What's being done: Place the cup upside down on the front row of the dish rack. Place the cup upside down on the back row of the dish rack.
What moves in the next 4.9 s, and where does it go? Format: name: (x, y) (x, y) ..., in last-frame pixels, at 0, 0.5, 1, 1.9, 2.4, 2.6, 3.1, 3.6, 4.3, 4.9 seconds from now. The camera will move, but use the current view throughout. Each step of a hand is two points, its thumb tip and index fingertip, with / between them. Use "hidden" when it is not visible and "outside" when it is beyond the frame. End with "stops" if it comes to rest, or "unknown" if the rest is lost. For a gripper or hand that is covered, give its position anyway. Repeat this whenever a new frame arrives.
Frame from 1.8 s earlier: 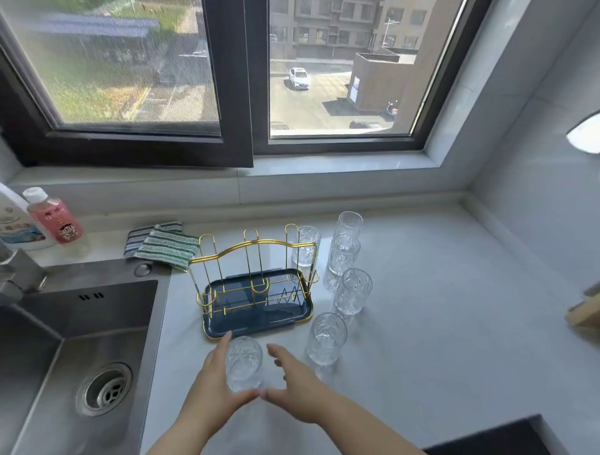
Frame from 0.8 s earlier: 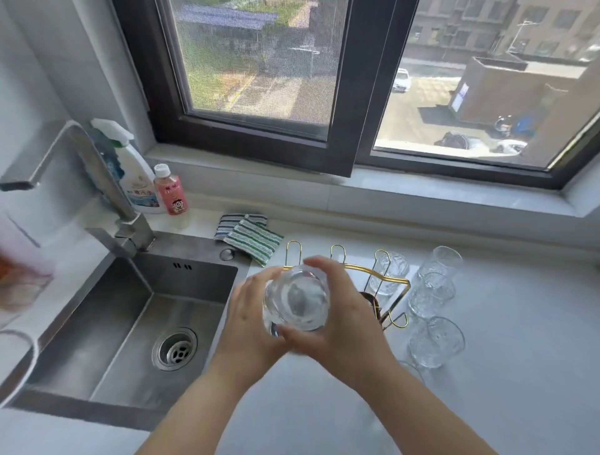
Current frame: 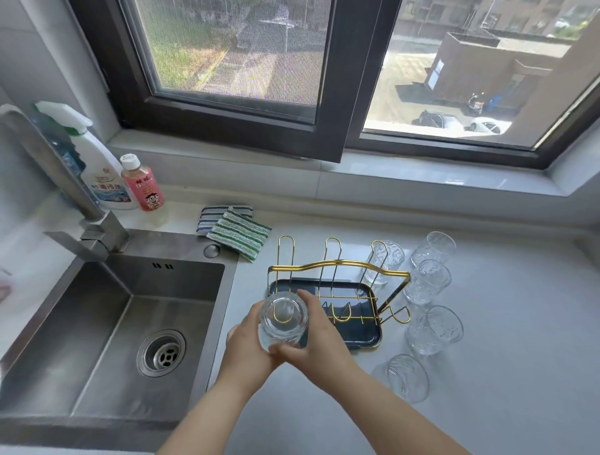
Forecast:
clear patterned glass cup: (403, 378) (403, 378) (405, 379) (380, 346) (340, 317) (336, 321) (351, 330) (343, 326) stops
clear patterned glass cup: (434, 330) (434, 330) (434, 330) (434, 330) (434, 330) (434, 330) (434, 330) (434, 330) (459, 350) (452, 313)
left hand: (297, 342)/(286, 301) (345, 411)/(330, 378) (414, 410)/(395, 345) (370, 387)/(343, 312) (345, 337)/(331, 274) (348, 341)/(335, 281) (381, 363)/(378, 305) (464, 371)/(437, 323) (508, 376)/(451, 311) (439, 358)/(389, 306)
right hand: (270, 346)/(295, 287) (378, 401)/(405, 367) (401, 408)/(411, 370) (382, 378)/(399, 302) (329, 342)/(340, 282) (327, 344)/(338, 286) (420, 350)/(450, 328) (443, 362)/(454, 317) (468, 389)/(465, 338) (452, 345)/(458, 285)

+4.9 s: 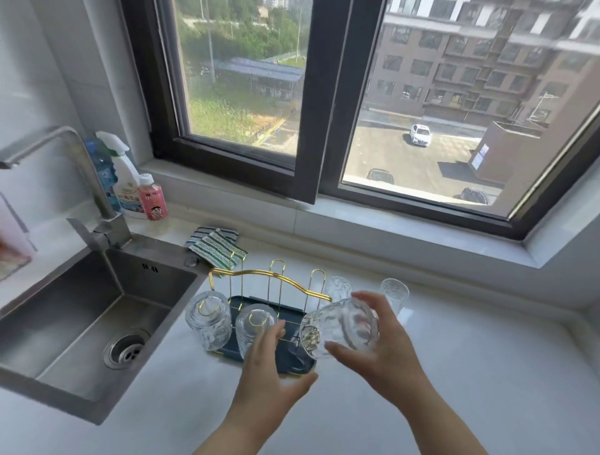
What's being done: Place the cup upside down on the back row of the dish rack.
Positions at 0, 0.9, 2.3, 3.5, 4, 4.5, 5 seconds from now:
clear patterned glass cup: (338, 328) (311, 341) stops
clear patterned glass cup: (371, 322) (371, 322) (403, 335) (326, 259) (315, 284) stops
clear patterned glass cup: (337, 290) (337, 290) (337, 290) (337, 290) (337, 290) (337, 290) (349, 287)
left hand: (319, 368)/(287, 312) (320, 398)/(297, 338) (430, 370)/(413, 311) (330, 275)/(328, 235) (313, 291)/(309, 265) (312, 270)/(304, 241) (327, 280)/(324, 255)
right hand: (323, 351)/(340, 299) (326, 361)/(343, 326) (407, 355)/(413, 313) (321, 272)/(328, 234) (304, 298)/(313, 255) (334, 315)/(362, 284) (334, 296)/(354, 274)

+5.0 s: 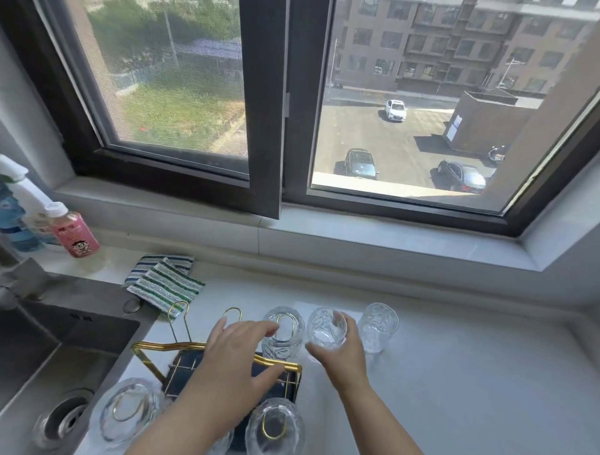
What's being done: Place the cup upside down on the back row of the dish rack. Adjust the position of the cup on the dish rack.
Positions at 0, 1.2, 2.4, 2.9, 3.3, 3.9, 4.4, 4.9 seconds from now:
clear patterned glass cup: (327, 329) (251, 378) (228, 322) (234, 326) stops
clear patterned glass cup: (377, 327) (377, 327) (377, 327) (377, 327) (377, 327) (378, 317) (253, 381) (103, 329)
left hand: (292, 349)/(286, 309) (253, 412)/(239, 333) (225, 340)/(230, 298) (225, 351)/(238, 300) (263, 321)/(263, 287) (348, 348)/(336, 288) outside/(254, 353) (83, 389)/(127, 282)
right hand: (308, 345)/(332, 311) (245, 415)/(273, 325) (238, 318)/(257, 278) (354, 340)/(355, 329) (367, 345)/(412, 333) (357, 334)/(379, 298) (293, 372)/(257, 347) (101, 331)/(159, 280)

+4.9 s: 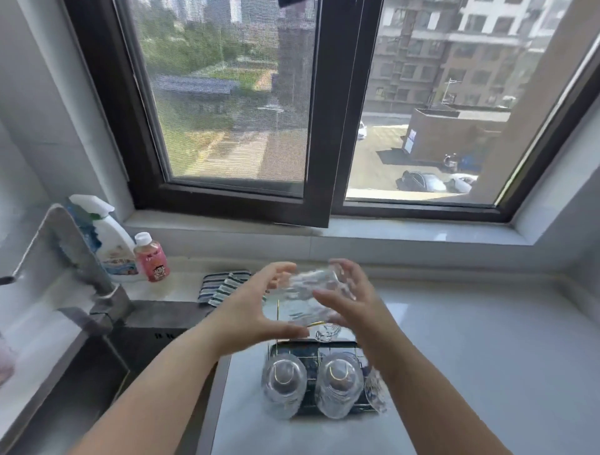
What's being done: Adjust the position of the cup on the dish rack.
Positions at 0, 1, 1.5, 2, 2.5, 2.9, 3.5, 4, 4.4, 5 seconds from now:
clear patterned glass cup: (338, 384) (338, 384) (338, 384) hidden hidden hidden (335, 383) (339, 378) (339, 381) (339, 362)
clear patterned glass cup: (377, 388) (377, 388) (377, 388) (377, 388) (377, 388) (377, 388) (377, 388) (377, 388) (377, 388) (398, 376)
clear patterned glass cup: (311, 296) (285, 312) stops
left hand: (311, 334)/(300, 270) (282, 329)/(285, 300) (266, 333)/(262, 303) (298, 415)/(287, 359) (290, 413)/(282, 361) (291, 409)/(283, 357) (335, 409)/(319, 331) (343, 389)/(333, 338) (341, 393)/(333, 334) (396, 393)/(389, 340)
right hand: (310, 297)/(322, 265) (280, 313)/(289, 277) (303, 334)/(305, 312) (276, 405)/(292, 341) (274, 404)/(291, 346) (271, 404)/(291, 344) (331, 400)/(343, 334) (329, 396)/(349, 333) (349, 399)/(367, 333) (389, 403)/(399, 354)

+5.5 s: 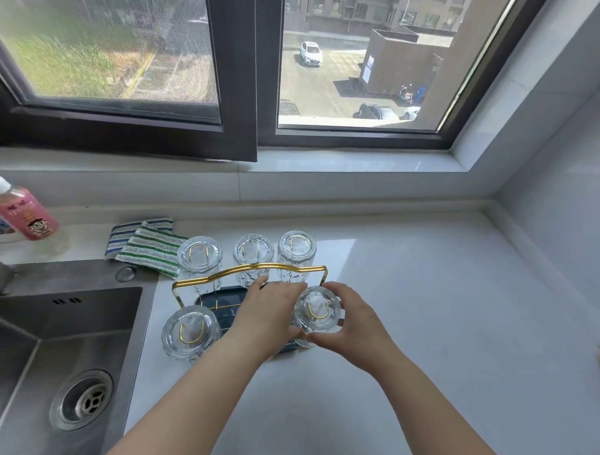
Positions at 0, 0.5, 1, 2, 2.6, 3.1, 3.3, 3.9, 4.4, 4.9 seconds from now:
clear patterned glass cup: (316, 311) (319, 314) (317, 324) stops
clear patterned glass cup: (296, 253) (296, 253) (296, 253) (296, 253) (296, 253) (296, 253) (295, 243) (297, 243) (291, 236) (291, 236)
left hand: (309, 323)/(309, 274) (311, 324)/(311, 274) (303, 315)/(301, 268) (247, 265)/(245, 225) (247, 263)/(244, 225) (275, 255)/(270, 219) (292, 258)/(290, 221) (294, 259)/(293, 223) (240, 251)/(238, 208) (208, 281)/(196, 237)
right hand: (300, 337)/(317, 286) (301, 341)/(318, 290) (310, 297)/(327, 265) (248, 269)/(246, 230) (245, 268)/(244, 224) (295, 271)/(295, 227) (293, 270)/(295, 230) (296, 269)/(298, 229) (287, 253)/(291, 210) (200, 279)/(195, 232)

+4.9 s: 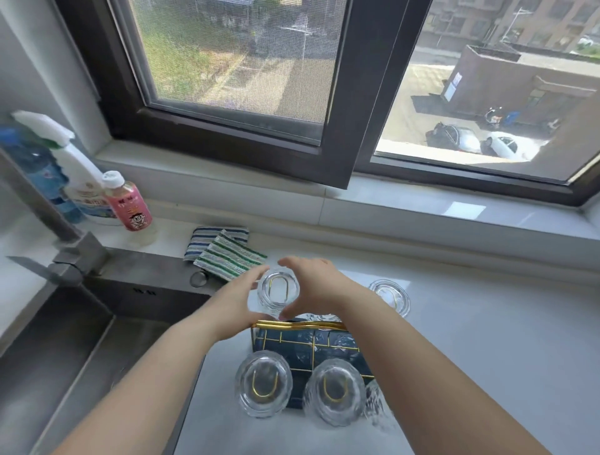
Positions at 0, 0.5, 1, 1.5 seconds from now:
left hand: (283, 318)/(277, 265) (282, 316)/(280, 271) (279, 317)/(274, 266) (279, 295)/(289, 243)
right hand: (277, 317)/(278, 261) (269, 316)/(275, 269) (280, 311)/(284, 254) (331, 318)/(337, 260)

